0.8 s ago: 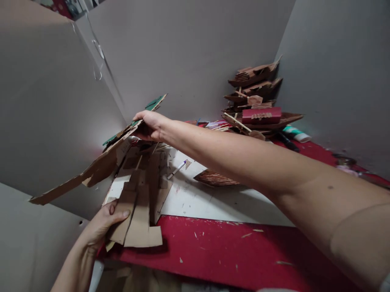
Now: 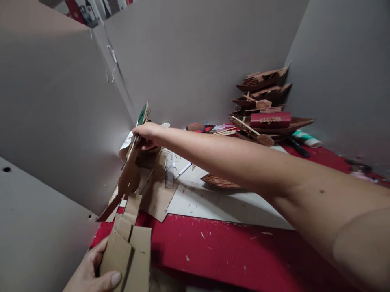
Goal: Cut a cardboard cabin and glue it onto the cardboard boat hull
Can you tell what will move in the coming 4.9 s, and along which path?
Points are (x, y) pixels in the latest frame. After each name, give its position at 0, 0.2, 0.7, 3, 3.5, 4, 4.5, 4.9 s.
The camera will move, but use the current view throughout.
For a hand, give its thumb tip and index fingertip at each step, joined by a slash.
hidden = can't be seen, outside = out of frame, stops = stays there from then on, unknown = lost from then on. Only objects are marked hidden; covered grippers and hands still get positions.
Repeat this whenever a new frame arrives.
stack of green, red and brown cardboard sheets: (133, 161) (121, 158) (120, 159) hidden hidden (145, 158) stops
rectangular brown cardboard piece: (158, 197) (158, 197) (158, 197) hidden hidden (332, 243) outside (295, 224)
right hand: (133, 139)/(133, 140) (111, 123)/(117, 128) (121, 137)/(126, 147) unknown

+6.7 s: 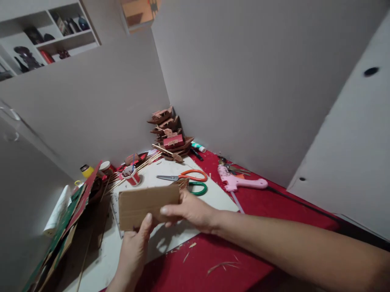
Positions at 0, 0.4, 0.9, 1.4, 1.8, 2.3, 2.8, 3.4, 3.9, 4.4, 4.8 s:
rectangular brown cardboard piece: (149, 207) (123, 214) (136, 223) (136, 240) outside (132, 232) (115, 228) (123, 236) (129, 238) (148, 244) (158, 245)
scissors with orange and green handles: (185, 179) (185, 179) (181, 180) (199, 164) (165, 208) (178, 185) (211, 217) (214, 274) (222, 277) (241, 286) (251, 290)
left hand: (148, 212)/(146, 204) (119, 208)/(115, 201) (130, 216)/(128, 204) (132, 228)/(136, 220) (148, 257)/(157, 253) (152, 253)/(138, 207) (116, 232)/(113, 207) (130, 249)/(122, 209) (135, 247)/(130, 209) (152, 256)/(146, 215) (163, 257)/(154, 217)
right hand: (160, 211)/(155, 201) (181, 190)/(177, 189) (190, 186)/(191, 181) (212, 177)/(209, 169) (155, 243)/(164, 223) (153, 202)/(166, 195) (196, 241)/(207, 233) outside/(217, 281) outside/(225, 288) outside outside

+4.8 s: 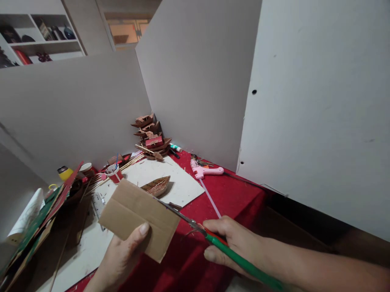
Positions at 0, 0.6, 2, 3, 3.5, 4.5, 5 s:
rectangular brown cardboard piece: (140, 219) (157, 230) (141, 207) (143, 200) (142, 185) (143, 190) (147, 199)
scissors with orange and green handles: (206, 234) (217, 244) (167, 167) (172, 166) stops
left hand: (143, 222)/(137, 201) (158, 234)/(160, 212) (130, 202)/(140, 190) (139, 201)/(146, 194) (130, 203)/(124, 172) (123, 190)/(133, 172) (135, 188)/(139, 175)
right hand: (202, 259)/(220, 249) (218, 272)/(232, 264) (170, 169)/(171, 164) (148, 181)/(146, 180) (150, 187)/(151, 183) (149, 165)/(151, 179) (142, 184)/(141, 188)

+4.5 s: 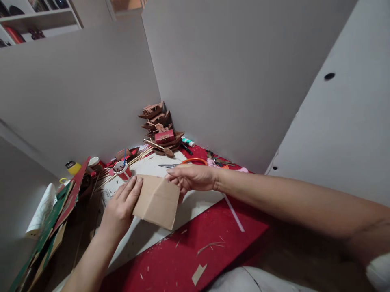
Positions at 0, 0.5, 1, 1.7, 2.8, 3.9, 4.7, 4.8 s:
rectangular brown cardboard piece: (157, 201) (164, 219) (167, 216) (159, 188) (157, 183) (162, 197) stops
left hand: (134, 198)/(145, 179) (149, 201)/(153, 186) (153, 209)/(159, 191) (142, 189)/(149, 179) (140, 190)/(148, 178) (147, 205)/(158, 197) (152, 197)/(162, 192) (153, 196)/(162, 192)
right hand: (165, 176)/(166, 189) (160, 206)/(156, 203) (173, 221)/(159, 213) (162, 186)/(159, 185) (158, 187)/(153, 173) (166, 203)/(158, 191) (169, 202)/(158, 185) (171, 201)/(158, 183)

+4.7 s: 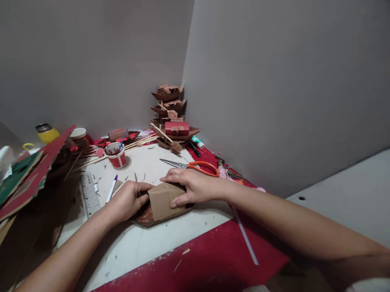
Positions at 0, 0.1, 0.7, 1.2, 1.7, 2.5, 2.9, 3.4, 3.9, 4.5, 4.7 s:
rectangular brown cardboard piece: (166, 200) (166, 200) (163, 197) (169, 186) (179, 216) outside outside outside outside outside outside
left hand: (149, 197)/(163, 193) (151, 196)/(162, 193) (150, 197)/(157, 188) (137, 184)/(135, 179) (153, 223)/(158, 212) (184, 274)/outside (189, 262)/(179, 270) outside/(177, 263) outside outside (181, 274)/(173, 253)
right hand: (171, 209)/(159, 183) (174, 209)/(160, 181) (172, 204)/(167, 189) (175, 197)/(171, 177) (202, 210)/(182, 175) unknown

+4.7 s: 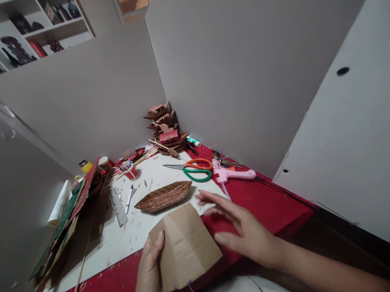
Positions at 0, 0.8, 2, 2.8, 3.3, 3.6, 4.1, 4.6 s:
rectangular brown cardboard piece: (185, 246) (197, 229) (198, 259) (204, 255) (198, 238) (188, 236) (182, 231) (174, 223)
left hand: (164, 231)/(166, 225) (172, 242)/(154, 215) (177, 228)/(181, 218) (185, 222)/(192, 226) (186, 215)/(193, 217) (175, 214)/(182, 210) (167, 212)/(173, 203) (159, 212)/(162, 203)
right hand: (214, 242)/(199, 198) (222, 226)/(199, 215) (198, 239)/(193, 241) (195, 224)/(187, 226) (193, 210)/(189, 217) (182, 219)/(176, 220) (173, 211)/(169, 211) (178, 220)/(182, 223)

